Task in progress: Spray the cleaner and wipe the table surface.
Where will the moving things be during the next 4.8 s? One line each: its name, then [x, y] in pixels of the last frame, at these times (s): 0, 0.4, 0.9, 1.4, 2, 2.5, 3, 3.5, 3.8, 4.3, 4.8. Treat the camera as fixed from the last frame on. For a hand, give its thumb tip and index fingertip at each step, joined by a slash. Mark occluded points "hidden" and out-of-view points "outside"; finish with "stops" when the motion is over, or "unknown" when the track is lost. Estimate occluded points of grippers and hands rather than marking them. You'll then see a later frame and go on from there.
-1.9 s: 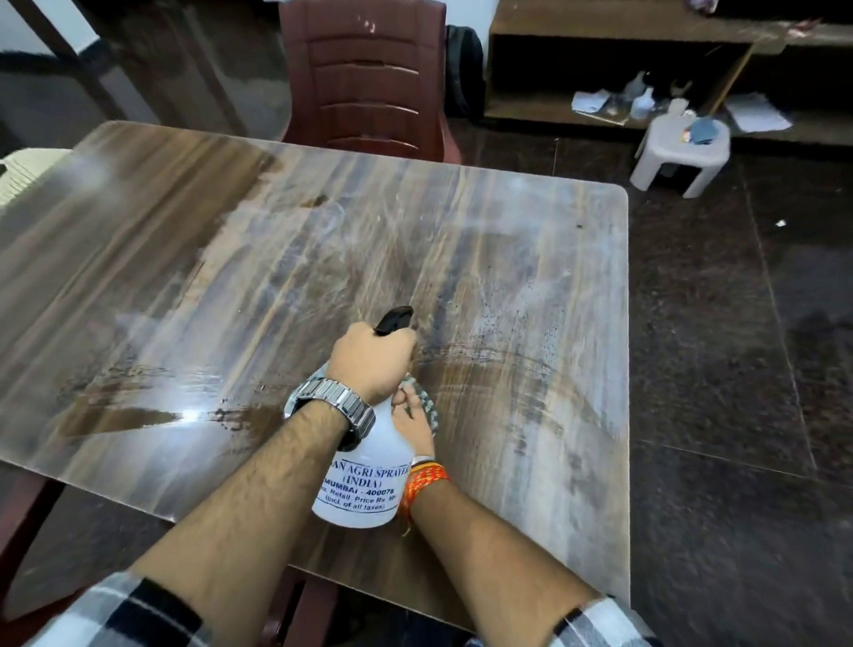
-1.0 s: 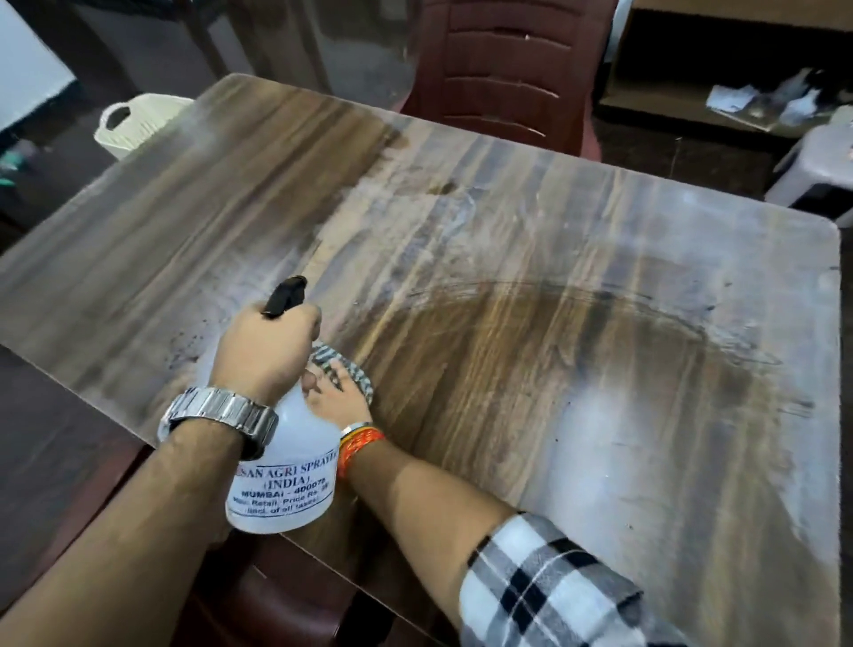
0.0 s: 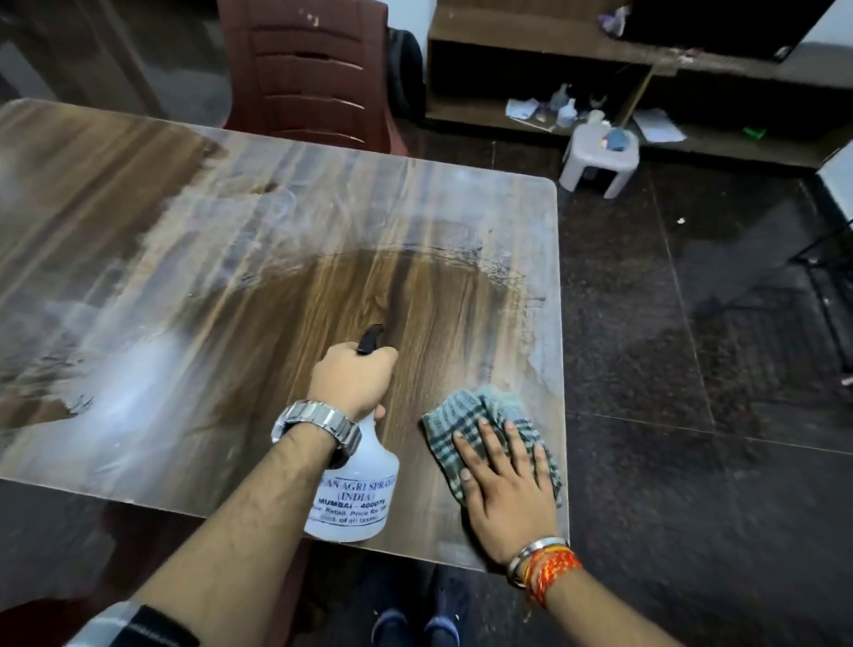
white spray bottle with black nozzle: [355, 480] [373, 477] [383, 392] [407, 269] [216, 264] [216, 284] [129, 327] [124, 305] [171, 250] [184, 219] [206, 256]
green checked cloth: [489, 440] [495, 395] [521, 264] [515, 216] [239, 287] [473, 228] [191, 304] [162, 221] [243, 191] [241, 202] [440, 172]
left hand: [387, 359]/[383, 373] [413, 363]/[409, 377] [401, 295]/[399, 307] [432, 188]/[426, 204] [246, 172]/[245, 183] [222, 200]/[228, 198] [127, 227]/[138, 239] [134, 222]/[137, 235] [171, 171]/[177, 185] [204, 145]/[213, 158] [222, 177]/[226, 194]
right hand: [468, 476]/[460, 436] [472, 414]/[472, 377] [498, 269]/[503, 247] [494, 219]/[500, 202] [226, 266]/[236, 276] [450, 229]/[464, 214] [164, 321]/[173, 287] [147, 251]/[138, 232] [218, 203]/[221, 185] [197, 214]/[197, 201] [414, 170]/[428, 159]

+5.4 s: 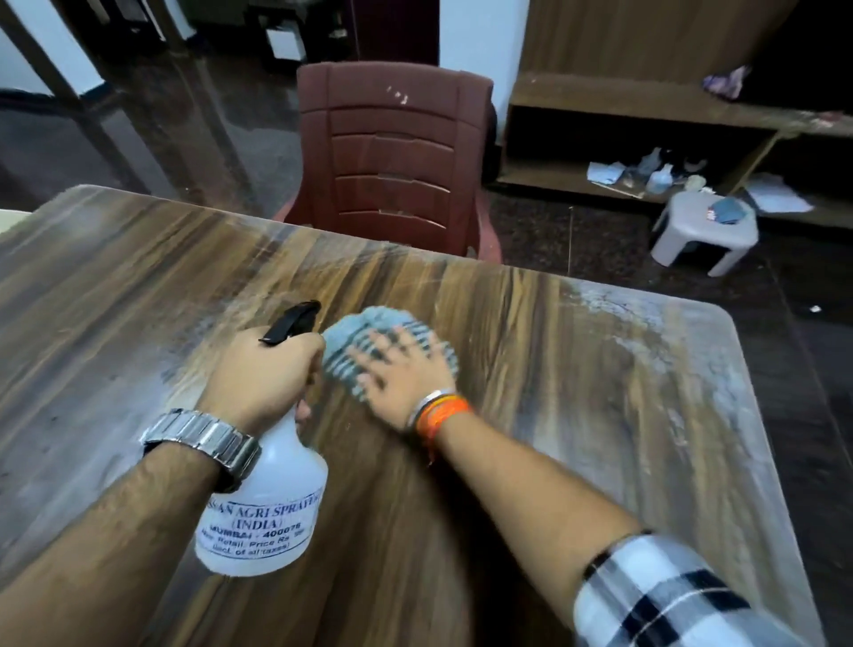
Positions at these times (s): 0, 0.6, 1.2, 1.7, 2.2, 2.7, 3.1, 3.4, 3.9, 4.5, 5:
white spray bottle with black nozzle: [265, 494] [425, 498] [552, 486] [577, 470] [375, 405] [162, 384] [220, 409] [320, 415] [421, 483] outside outside
green checked cloth: [388, 350] [660, 325] [704, 329] [745, 509] [605, 309] [266, 265] [350, 254] [549, 286] [703, 353] outside outside
left hand: [320, 355]/[321, 369] [483, 356]/[475, 375] [598, 354]/[593, 368] [612, 335]/[609, 353] [396, 289]/[394, 305] [190, 254]/[191, 277] [247, 291]/[249, 306] [350, 295]/[353, 319] [466, 345]/[459, 366] outside outside
right hand: [363, 376]/[352, 349] [620, 330]/[626, 305] [672, 330]/[677, 307] [703, 539]/[690, 489] [560, 311]/[575, 287] [230, 288]/[228, 266] [317, 262]/[327, 240] [517, 280]/[528, 260] [666, 358]/[669, 332] outside outside

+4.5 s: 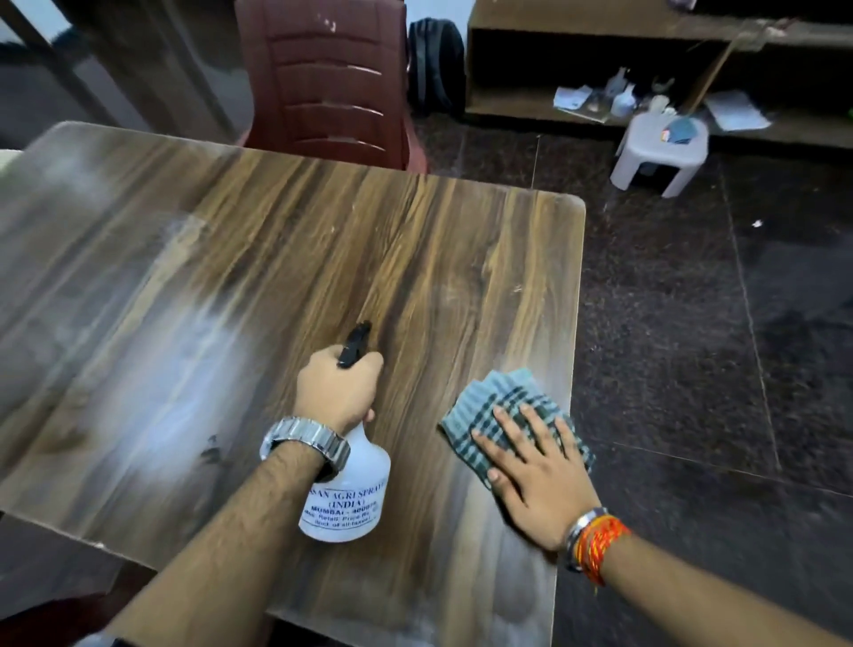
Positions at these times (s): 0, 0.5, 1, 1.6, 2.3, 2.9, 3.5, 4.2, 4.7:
white spray bottle with black nozzle: [346, 480] [273, 611] outside outside outside outside outside outside outside
green checked cloth: [513, 424] [464, 571] [286, 508] [166, 480] [147, 484] outside outside outside outside
left hand: [373, 358]/[367, 376] [278, 511]/[265, 535] [95, 610]/outside outside outside outside outside outside outside
right hand: [495, 473]/[481, 432] outside/[415, 584] [228, 589]/[243, 539] [79, 541]/[104, 488] [45, 520]/[87, 476] outside outside outside outside

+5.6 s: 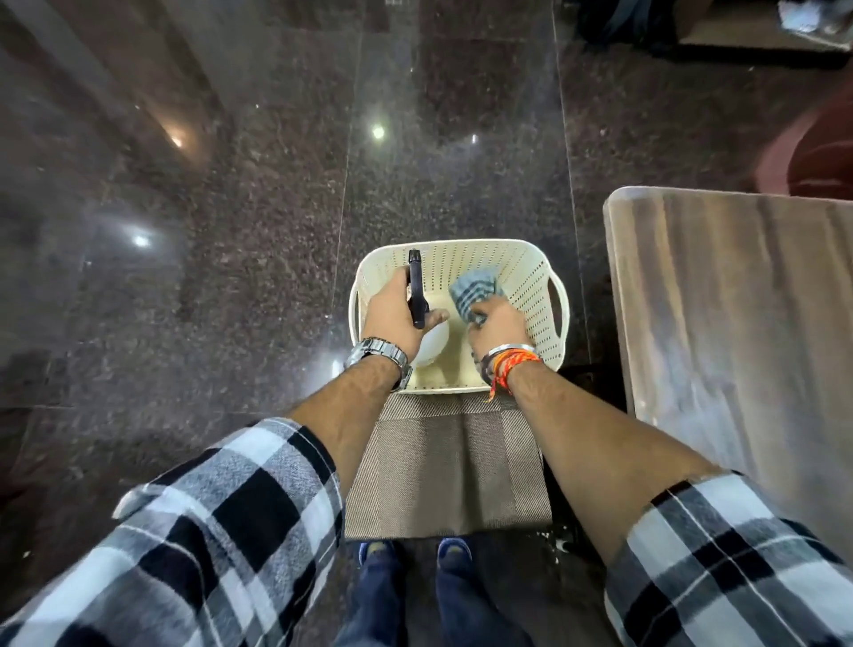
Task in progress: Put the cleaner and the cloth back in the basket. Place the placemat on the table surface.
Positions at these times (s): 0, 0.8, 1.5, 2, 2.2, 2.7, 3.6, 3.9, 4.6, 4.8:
brown woven placemat: [448, 460] [448, 454] [441, 483] outside outside outside outside outside outside outside
left hand: [446, 313]/[419, 291] [390, 477]/[365, 463] [361, 532]/[362, 517] outside unknown
right hand: [474, 325]/[471, 310] [504, 488]/[525, 464] [511, 523]/[525, 520] outside unknown

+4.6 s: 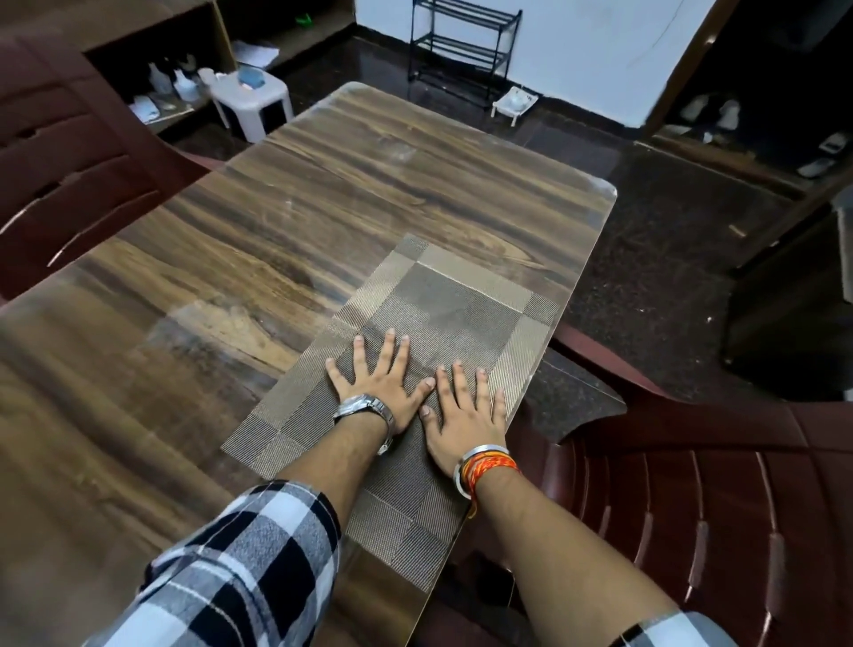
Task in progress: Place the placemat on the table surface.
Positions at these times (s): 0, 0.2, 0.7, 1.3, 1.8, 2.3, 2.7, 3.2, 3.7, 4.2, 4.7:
brown woven placemat: [404, 398] [417, 384] [444, 357] stops
brown woven placemat: outside outside outside outside outside outside hidden outside [93, 423] [167, 308] [181, 290]
left hand: [431, 373]/[406, 332] [398, 394]/[371, 350] outside outside outside outside unknown
right hand: [428, 404]/[443, 363] [433, 404]/[448, 363] outside/[56, 616] outside outside outside outside [80, 468]/[157, 442] [80, 442]/[118, 386] [156, 324]/[189, 288] [171, 306]/[200, 272]

